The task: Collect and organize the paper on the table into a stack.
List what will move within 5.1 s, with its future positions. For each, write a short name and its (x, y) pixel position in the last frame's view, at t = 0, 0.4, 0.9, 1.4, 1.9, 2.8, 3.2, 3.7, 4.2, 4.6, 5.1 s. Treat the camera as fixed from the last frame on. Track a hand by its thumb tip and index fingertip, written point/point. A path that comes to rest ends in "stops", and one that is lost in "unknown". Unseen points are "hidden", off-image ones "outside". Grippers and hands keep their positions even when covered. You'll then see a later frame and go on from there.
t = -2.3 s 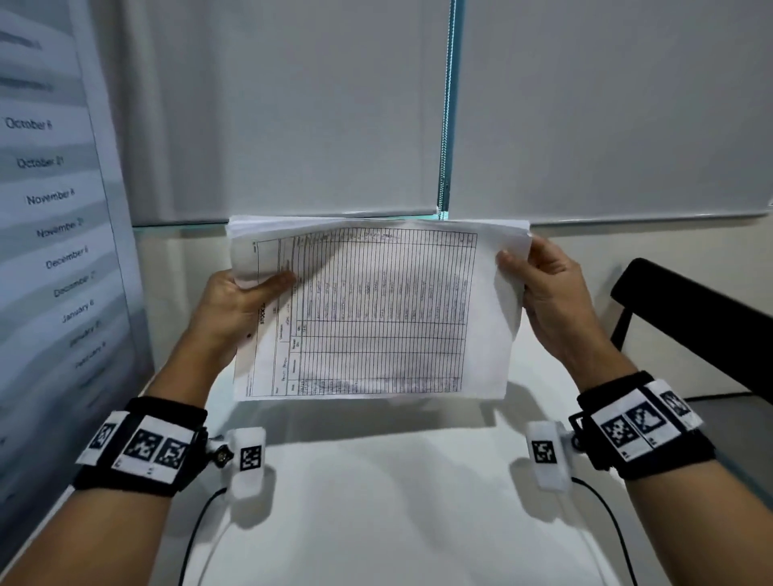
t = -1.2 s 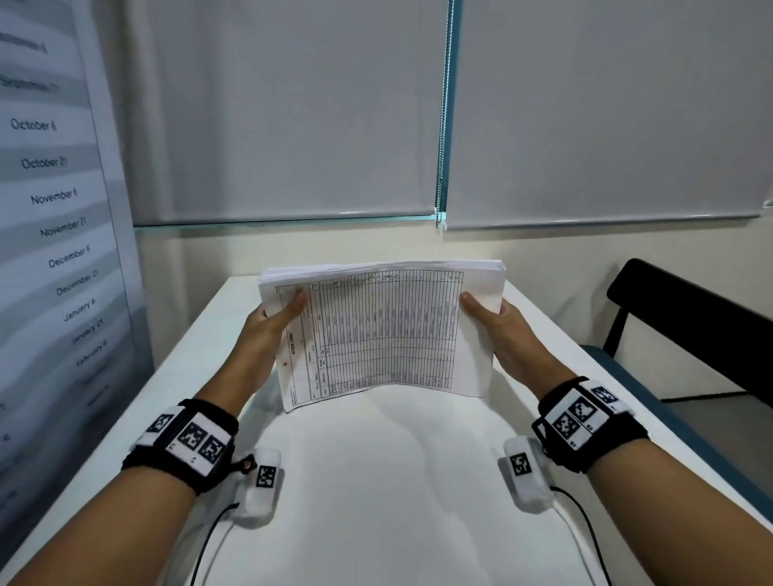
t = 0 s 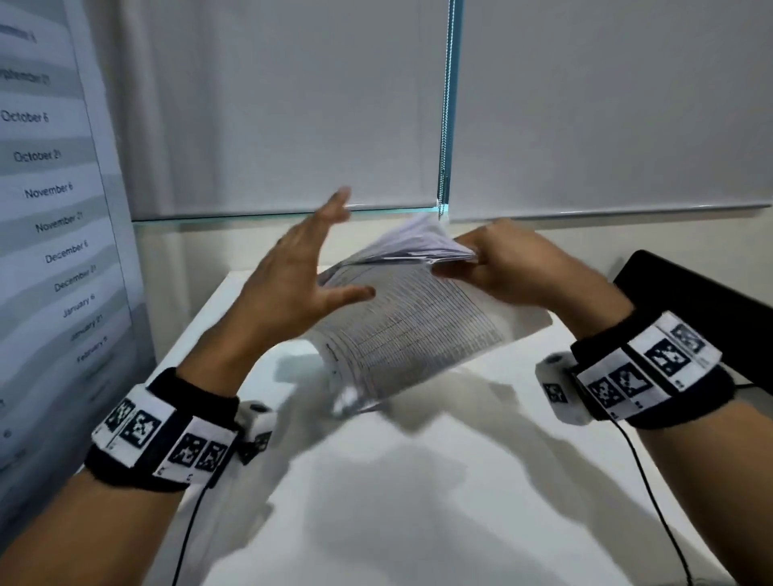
stack of printed paper forms: (423, 317) (383, 289) (366, 297) (370, 304) (375, 303) (371, 282) (372, 319) (383, 328) (385, 299) (384, 289) (378, 291)
left hand: (375, 291)/(355, 199) (339, 229)/(332, 233) (330, 239)/(321, 244) (311, 233)/(314, 235) (348, 247)/(307, 121) (301, 251)/(296, 262) (315, 293)/(310, 297) (320, 278)/(267, 209) (348, 227)/(336, 240) (319, 222)/(320, 224) (338, 206)/(348, 216)
right hand: (432, 268)/(462, 277) (460, 205)/(511, 156) (415, 254)/(421, 246) (426, 248)/(424, 250) (400, 287)/(416, 308) (453, 267)/(452, 271) (436, 300)/(441, 303) (445, 283)/(474, 305) (481, 210)/(527, 157) (449, 236)/(439, 241) (425, 235)/(415, 246)

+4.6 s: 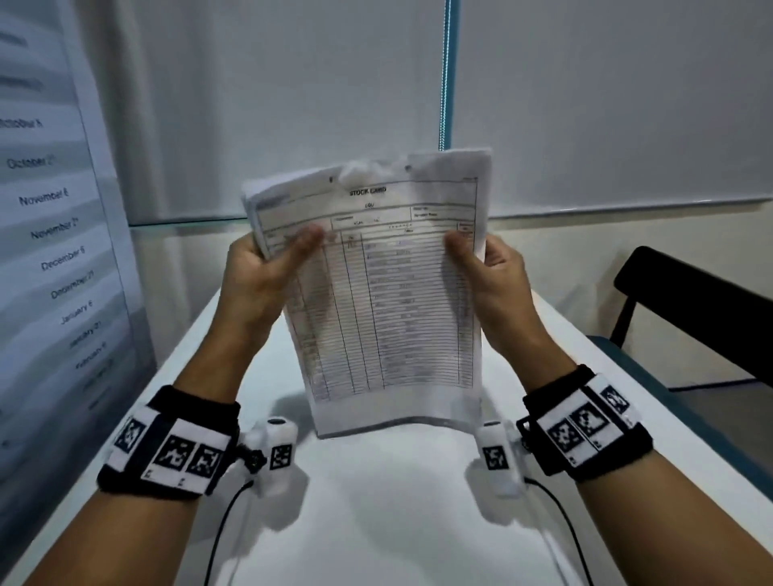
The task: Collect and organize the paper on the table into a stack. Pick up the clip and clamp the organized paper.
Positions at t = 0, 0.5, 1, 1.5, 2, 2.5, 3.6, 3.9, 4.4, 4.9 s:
stack of printed paper forms: (382, 295) (377, 298) (374, 293) (380, 300) (378, 305) (397, 402) (382, 391) stops
black binder clip: hidden hidden hidden hidden hidden hidden (177, 446) (171, 453) (257, 405) (377, 237)
left hand: (316, 225)/(317, 227) (335, 208)/(345, 219) (316, 236)/(329, 238) (340, 287)/(347, 280) (339, 282)/(337, 283) (336, 363)/(345, 371) (206, 412)/(228, 382) (200, 411)/(231, 378) (217, 411)/(231, 379) (381, 251)/(381, 217)
right hand: (448, 237)/(438, 242) (424, 236)/(414, 248) (431, 249)/(423, 247) (435, 283)/(423, 284) (429, 281)/(423, 304) (425, 356)/(452, 374) (216, 464)/(213, 440) (174, 459)/(171, 442) (240, 392)/(241, 393) (378, 230)/(378, 239)

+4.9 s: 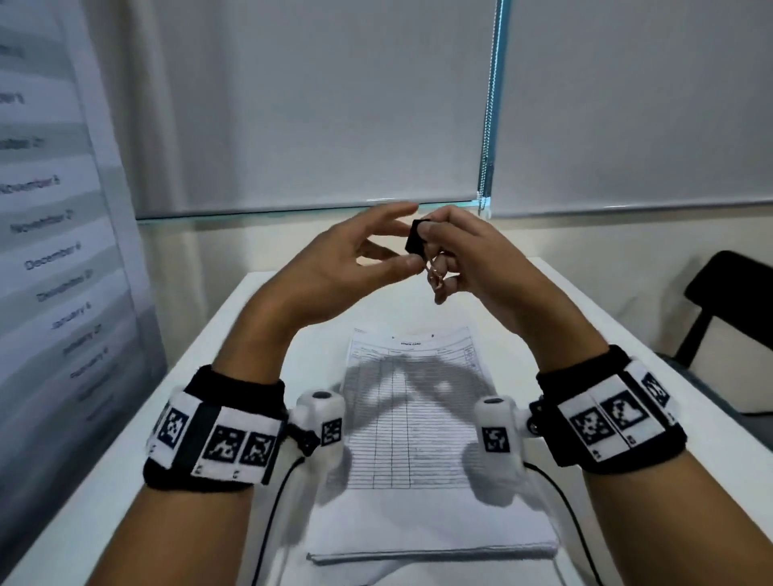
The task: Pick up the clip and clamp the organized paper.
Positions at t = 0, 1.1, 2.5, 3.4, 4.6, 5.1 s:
stack of printed paper forms: (419, 429) (419, 429) (419, 429) (419, 429) (420, 444) (422, 372)
black binder clip: (418, 239) (426, 218) (415, 234) (424, 262) (465, 402) (507, 336)
left hand: (423, 258)/(422, 212) (440, 268)/(440, 188) (429, 250)/(424, 220) (422, 268)/(420, 228) unknown
right hand: (419, 229)/(419, 241) (428, 236)/(430, 221) (424, 227)/(421, 245) (415, 231)/(420, 245) (430, 387)/(465, 404) (491, 296)/(476, 323)

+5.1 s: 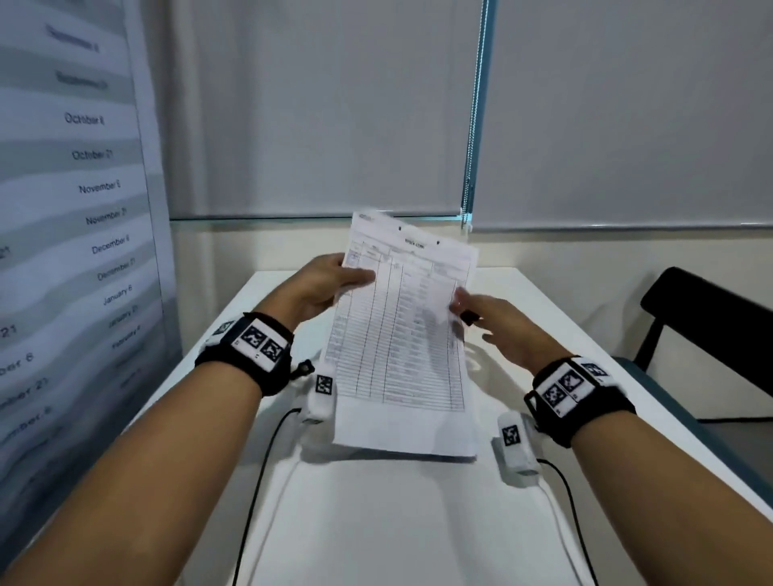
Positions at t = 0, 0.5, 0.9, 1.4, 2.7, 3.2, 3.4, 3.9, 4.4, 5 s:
stack of printed paper forms: (402, 338) (421, 269) (431, 260) (444, 224) (397, 281) (398, 280) (399, 279) (393, 274) (394, 280) (393, 284)
black binder clip: (469, 317) (495, 232) (510, 252) (504, 239) (461, 254) (453, 330) (456, 367) (440, 349) (447, 367) (463, 309)
left hand: (370, 281)/(374, 271) (345, 207)/(367, 231) (430, 321)/(431, 337) (406, 347)/(414, 347) (347, 263)/(331, 260) (358, 356)/(357, 351) (357, 370)/(352, 364) (358, 360)/(346, 362) (366, 328)/(359, 322) (347, 262)/(331, 251)
right hand: (458, 286)/(447, 308) (492, 197)/(475, 225) (515, 219)/(492, 242) (500, 205)/(492, 215) (426, 252)/(435, 230) (439, 319)/(425, 316) (434, 361)/(427, 361) (415, 363)/(427, 364) (424, 386)/(440, 388) (433, 318)/(428, 301)

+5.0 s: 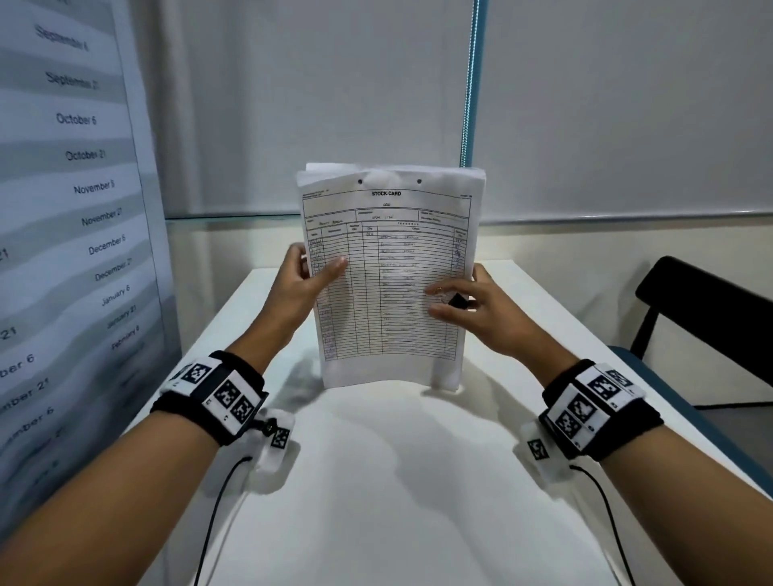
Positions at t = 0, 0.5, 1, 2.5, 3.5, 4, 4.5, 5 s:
stack of printed paper forms: (390, 278) (390, 279) (391, 283) (391, 286) (385, 286) stops
black binder clip: (460, 301) (464, 286) (473, 255) (503, 193) (327, 159) (328, 169) stops
left hand: (344, 257)/(328, 246) (324, 210)/(318, 219) (320, 210)/(313, 203) (311, 191)/(329, 165) (312, 180)/(303, 151) (313, 181)/(299, 145) (311, 180)/(308, 158) (329, 204)/(318, 191)
right hand: (431, 310)/(425, 294) (437, 279)/(433, 273) (439, 253)/(436, 235) (466, 189)/(472, 162) (318, 138)/(326, 128) (322, 146)/(326, 139) (318, 151)/(325, 139) (321, 159)/(325, 142)

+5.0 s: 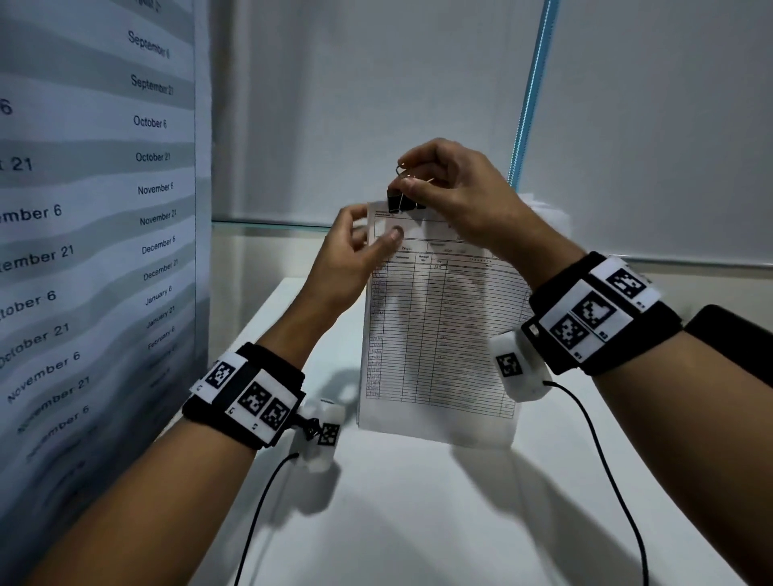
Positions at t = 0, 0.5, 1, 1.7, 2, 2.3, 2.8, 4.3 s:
black binder clip: (405, 201) (404, 203) (395, 210) (402, 212) (393, 214) (395, 213) (384, 212) (368, 216)
left hand: (398, 229)/(386, 214) (395, 242)/(395, 234) (399, 244)/(395, 232) (413, 188)/(409, 178) (402, 187)/(401, 181) (397, 176)/(400, 165) (395, 259)/(395, 239) (384, 267)/(378, 275)
right hand: (401, 184)/(404, 167) (398, 187)/(400, 174) (391, 196)/(395, 183) (421, 219)/(431, 224) (420, 219)/(426, 227) (420, 217)/(426, 224) (419, 215)/(425, 223) (530, 278)/(519, 305)

